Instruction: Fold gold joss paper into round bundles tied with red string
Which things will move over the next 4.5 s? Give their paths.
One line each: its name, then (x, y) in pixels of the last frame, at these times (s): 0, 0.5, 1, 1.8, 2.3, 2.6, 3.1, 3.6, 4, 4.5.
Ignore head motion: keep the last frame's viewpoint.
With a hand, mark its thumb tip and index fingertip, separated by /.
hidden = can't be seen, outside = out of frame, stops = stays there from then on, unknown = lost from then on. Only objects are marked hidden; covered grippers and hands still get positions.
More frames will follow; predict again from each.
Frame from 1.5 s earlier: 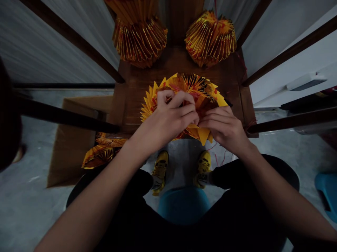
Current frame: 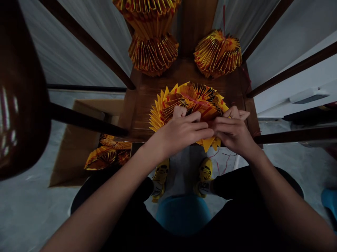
left hand: (203, 132)/(204, 136) (205, 133)/(197, 140) (189, 109)/(193, 105) (195, 111)/(195, 110) (193, 112)/(194, 110) (194, 113)/(196, 111) (197, 112)/(198, 112) (190, 108)/(196, 107) (194, 108)/(196, 108) (189, 126)/(200, 109)
right hand: (210, 130)/(208, 138) (204, 135)/(205, 139) (203, 116)/(203, 119) (200, 110)/(203, 120) (197, 112)/(201, 120) (198, 112)/(202, 118) (193, 118)/(200, 108) (207, 135)/(202, 129) (198, 141)/(189, 136) (206, 141)/(204, 137)

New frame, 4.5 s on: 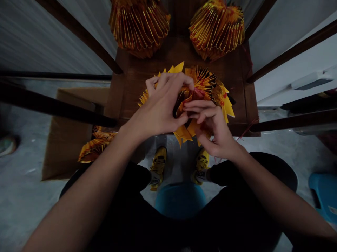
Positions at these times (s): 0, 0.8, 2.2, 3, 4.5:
left hand: (181, 115)/(193, 94) (176, 113)/(195, 93) (181, 114)/(200, 90) (194, 116)/(203, 85) (185, 117)/(204, 80)
right hand: (199, 130)/(197, 125) (205, 103)/(205, 106) (203, 106)/(201, 107) (197, 130)/(200, 112) (205, 123)/(204, 125)

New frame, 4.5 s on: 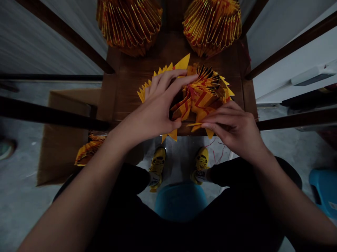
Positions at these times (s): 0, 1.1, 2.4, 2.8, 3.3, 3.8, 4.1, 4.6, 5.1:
spiky gold joss paper bundle with red string: (187, 96) (190, 97) (197, 98) (195, 98) (194, 96) stops
left hand: (180, 118)/(199, 79) (189, 122)/(204, 79) (186, 114)/(185, 112) (183, 104)/(183, 103) (186, 103)/(186, 104) (191, 99)/(191, 102) (189, 99)/(188, 96) (186, 103)/(190, 103) (196, 125)/(193, 96)
right hand: (202, 125)/(200, 126) (206, 127)/(197, 117) (189, 131)/(201, 101) (194, 122)/(201, 101) (192, 123)/(200, 100) (187, 125)/(197, 102) (186, 126)/(196, 102) (186, 125)/(197, 102) (188, 128)/(194, 102)

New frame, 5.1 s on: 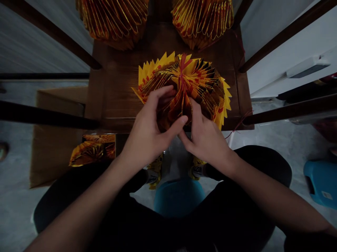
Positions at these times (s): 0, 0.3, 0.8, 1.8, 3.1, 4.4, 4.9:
spiky gold joss paper bundle with red string: (184, 90) (182, 91) (183, 91) (176, 92) (179, 89) (182, 90) (184, 89)
left hand: (186, 121)/(181, 90) (186, 122)/(187, 94) (187, 119)/(190, 100) (164, 114)/(182, 96) (162, 110)/(185, 73) (176, 112)/(195, 72) (177, 111)/(195, 73)
right hand: (179, 125)/(184, 98) (183, 129)/(184, 98) (180, 128)/(185, 97) (193, 137)/(176, 131) (184, 93)/(185, 98) (189, 111)/(190, 107) (191, 105)/(188, 109)

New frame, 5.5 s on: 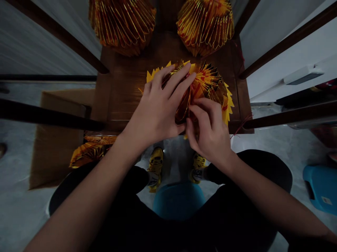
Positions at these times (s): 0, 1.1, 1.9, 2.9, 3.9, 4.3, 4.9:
left hand: (182, 118)/(197, 76) (180, 116)/(194, 65) (187, 118)/(195, 73) (184, 117)/(197, 73) (192, 116)/(200, 76) (190, 116)/(198, 76) (189, 115)/(197, 72)
right hand: (191, 120)/(186, 107) (202, 96)/(200, 102) (198, 122)/(193, 114) (206, 104)/(201, 107) (201, 124)/(195, 109) (201, 121)/(193, 116) (199, 116)/(193, 107)

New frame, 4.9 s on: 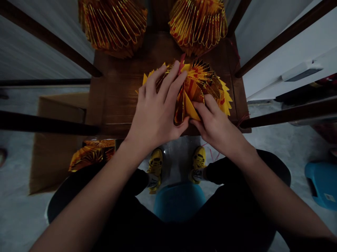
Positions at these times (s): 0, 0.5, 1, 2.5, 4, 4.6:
left hand: (184, 117)/(188, 74) (180, 116)/(184, 66) (181, 118)/(190, 74) (182, 115)/(188, 75) (179, 113)/(185, 76) (181, 115)/(189, 71)
right hand: (193, 118)/(187, 109) (194, 108)/(193, 108) (190, 97)/(189, 104) (190, 116)/(181, 111) (199, 127)/(191, 123) (192, 92)/(192, 99)

